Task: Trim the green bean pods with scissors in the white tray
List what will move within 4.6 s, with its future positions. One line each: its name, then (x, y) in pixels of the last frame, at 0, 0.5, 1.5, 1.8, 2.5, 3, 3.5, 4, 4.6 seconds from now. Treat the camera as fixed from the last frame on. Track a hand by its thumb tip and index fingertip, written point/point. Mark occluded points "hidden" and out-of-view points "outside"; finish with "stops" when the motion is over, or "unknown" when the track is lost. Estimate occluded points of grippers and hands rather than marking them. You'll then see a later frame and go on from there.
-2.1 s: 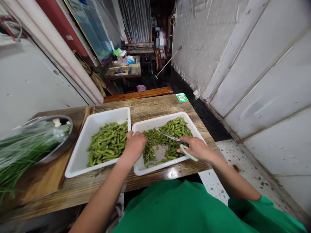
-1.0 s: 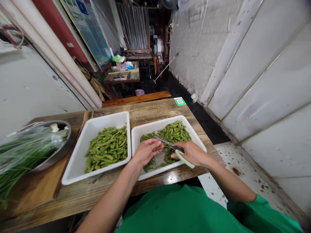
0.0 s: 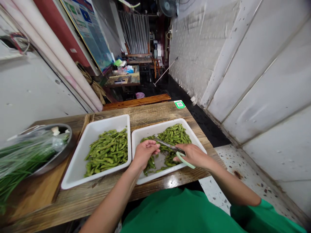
left hand: (160, 145)/(157, 143) (160, 147)/(159, 144) (148, 156)/(149, 159) unknown
right hand: (175, 159)/(175, 151) (175, 161)/(174, 149) (176, 157)/(176, 149) (176, 157)/(176, 150) (173, 159)/(175, 154) (175, 158)/(176, 156) (174, 158)/(174, 149) (174, 161)/(178, 158) (175, 159)/(179, 157)

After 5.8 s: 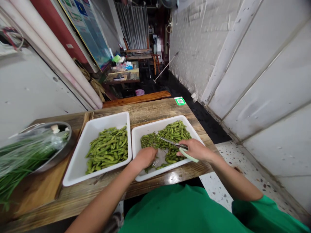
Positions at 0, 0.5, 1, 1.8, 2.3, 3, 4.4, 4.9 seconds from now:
small bunch of green bean pods: hidden (155, 143) (155, 144) (156, 146) (155, 142) (154, 144) (134, 136) hidden
left hand: (155, 157)/(156, 158) (162, 143)/(161, 143) (161, 142)/(160, 148) (163, 147)/(161, 150) (160, 144)/(161, 142) (160, 143)/(159, 142) (137, 140)/(137, 134) (149, 152)/(150, 152)
right hand: (178, 154)/(178, 148) (174, 154)/(174, 144) (175, 153)/(175, 147) (174, 157)/(179, 156) (176, 157)/(177, 152) (176, 157)/(176, 151) (178, 156)/(180, 151) (178, 157)/(178, 148)

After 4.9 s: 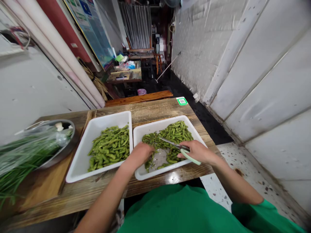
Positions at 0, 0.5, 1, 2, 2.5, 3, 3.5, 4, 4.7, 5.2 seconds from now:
small bunch of green bean pods: hidden hidden (160, 145) (157, 143) (158, 143) (161, 146) (133, 139) hidden hidden hidden
left hand: (151, 151)/(151, 152) (163, 150)/(162, 148) (165, 144)/(165, 149) (160, 141)/(159, 141) (161, 142)/(162, 144) (164, 145)/(166, 150) (138, 141)/(137, 138) (147, 139)/(149, 140) (157, 141)/(156, 142) unknown

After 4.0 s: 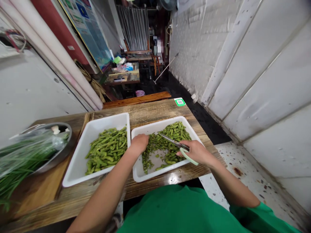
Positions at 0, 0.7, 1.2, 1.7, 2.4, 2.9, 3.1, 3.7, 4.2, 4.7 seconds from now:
scissors with pale green handles: (179, 145) (178, 145) (179, 145) (179, 145) (174, 148) (174, 150) (175, 150) (179, 145) (177, 148) (178, 147)
small bunch of green bean pods: hidden hidden hidden hidden (158, 145) (160, 150) (160, 152) (155, 145) (158, 145) hidden
left hand: (145, 141)/(147, 142) (155, 142)/(154, 143) unknown
right hand: (178, 153)/(179, 145) (178, 153)/(179, 146) (178, 154)/(179, 145) (179, 154)/(179, 145) (173, 158)/(174, 150) (174, 158)/(177, 156) (174, 159)/(178, 157) (178, 154)/(177, 148) (176, 156)/(180, 155) (177, 155)/(179, 151)

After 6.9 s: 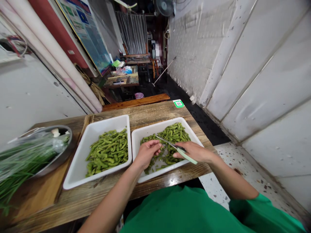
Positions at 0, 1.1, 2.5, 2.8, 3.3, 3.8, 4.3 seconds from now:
left hand: (162, 144)/(161, 143) (157, 141)/(155, 140) (156, 143)/(154, 145) (158, 143)/(157, 143) (162, 144)/(163, 145) (163, 147)/(163, 149) (159, 144)/(161, 145)
right hand: (176, 157)/(175, 151) (174, 157)/(172, 149) (179, 153)/(180, 148) (179, 152)/(179, 147) (176, 157)/(175, 146) (176, 158)/(179, 157) (177, 156)/(179, 153)

